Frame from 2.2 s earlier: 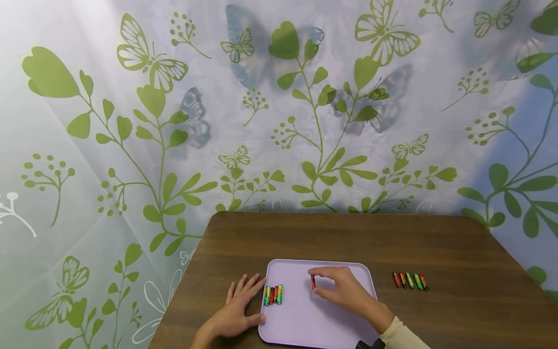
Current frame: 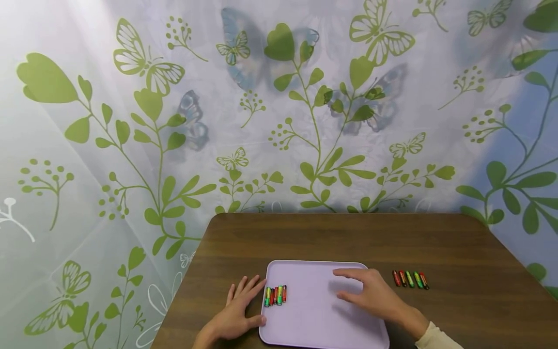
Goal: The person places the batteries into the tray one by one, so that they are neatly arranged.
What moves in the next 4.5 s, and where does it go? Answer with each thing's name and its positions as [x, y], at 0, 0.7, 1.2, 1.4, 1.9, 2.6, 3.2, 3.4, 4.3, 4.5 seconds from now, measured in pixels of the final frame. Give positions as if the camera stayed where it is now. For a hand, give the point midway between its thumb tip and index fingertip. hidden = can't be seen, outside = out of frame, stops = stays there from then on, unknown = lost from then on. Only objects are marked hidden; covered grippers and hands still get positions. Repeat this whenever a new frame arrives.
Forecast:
orange and black battery: [425, 280] [425, 280] [425, 280] [425, 280] [425, 280] [425, 280] [388, 270] [370, 268] [303, 274] [295, 283]
right hand: [340, 286] [383, 283] [410, 280] [419, 281] [425, 283] [428, 284] [390, 272] [372, 270] [304, 277] [297, 285]

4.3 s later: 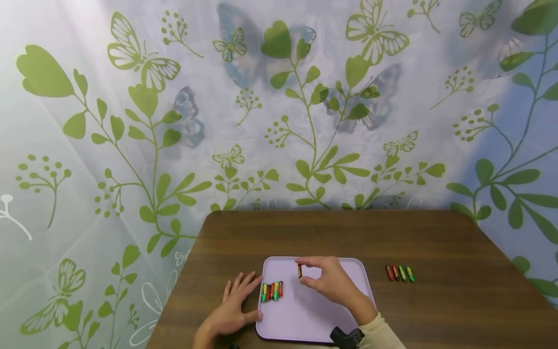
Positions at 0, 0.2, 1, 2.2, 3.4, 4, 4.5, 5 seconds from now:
orange and black battery: [300, 270] [292, 279] [284, 289] stops
right hand: [301, 273] [293, 282] [284, 292] [299, 287] [374, 279] [403, 274] [411, 274] [413, 275]

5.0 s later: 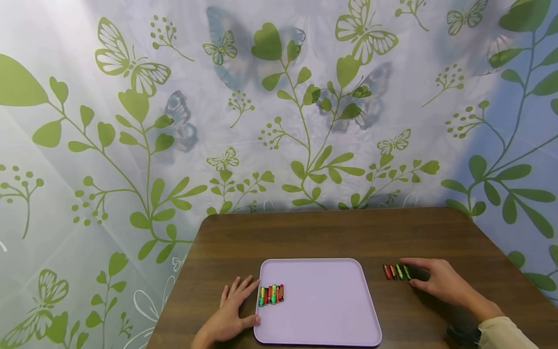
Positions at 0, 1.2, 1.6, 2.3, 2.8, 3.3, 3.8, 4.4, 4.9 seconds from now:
green and yellow battery: [406, 272] [387, 269] [365, 272] [325, 281] [299, 286] [288, 292] stops
right hand: [410, 273] [390, 269] [370, 274] [328, 283] [302, 288] [289, 296] [287, 297] [285, 299] [291, 298]

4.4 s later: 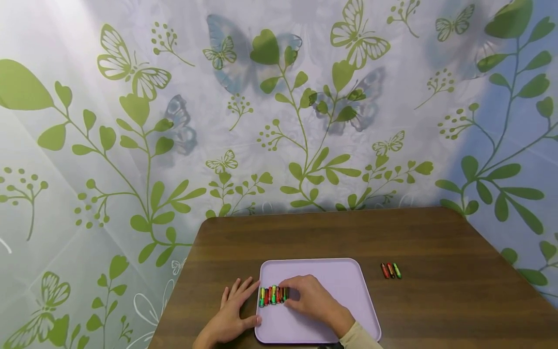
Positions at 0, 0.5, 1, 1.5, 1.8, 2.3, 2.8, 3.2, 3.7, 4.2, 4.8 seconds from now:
green and yellow battery: [397, 270] [397, 270] [397, 270] [397, 270] [397, 270] [397, 270] [397, 270] [397, 270] [396, 269] [388, 269] [348, 276]
right hand: [285, 297] [291, 296] [310, 285] [335, 281] [352, 278] [373, 272] [389, 270] [394, 271] [397, 272] [390, 269] [351, 278]

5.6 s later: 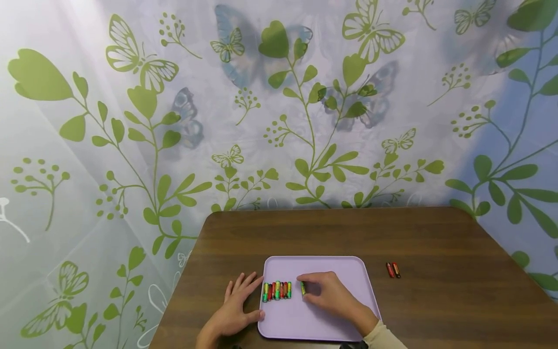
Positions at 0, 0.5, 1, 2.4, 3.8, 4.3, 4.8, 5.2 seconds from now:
green and yellow battery: [303, 288] [292, 290] stops
orange and black battery: [397, 270] [397, 270] [397, 270] hidden [395, 269] [387, 261] [363, 264] [346, 272]
right hand: [305, 291] [292, 293] [298, 292] [375, 273] [397, 269] [390, 263] [366, 267] [349, 274]

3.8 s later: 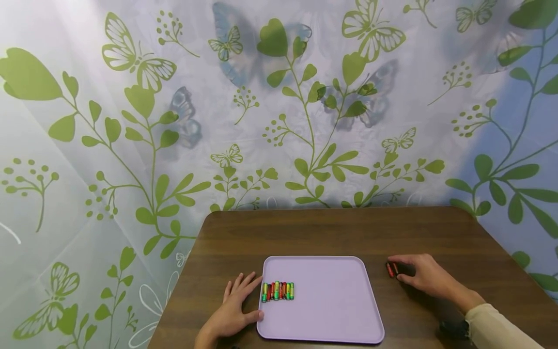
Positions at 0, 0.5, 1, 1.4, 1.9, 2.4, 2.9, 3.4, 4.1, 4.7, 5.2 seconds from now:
orange and black battery: [395, 269] [387, 262] [363, 265] [346, 272] [321, 281] [301, 288] [295, 290] stops
right hand: [397, 270] [390, 264] [365, 268] [348, 274] [323, 284] [302, 291] [295, 293] [306, 288] [341, 278] [367, 270] [385, 267]

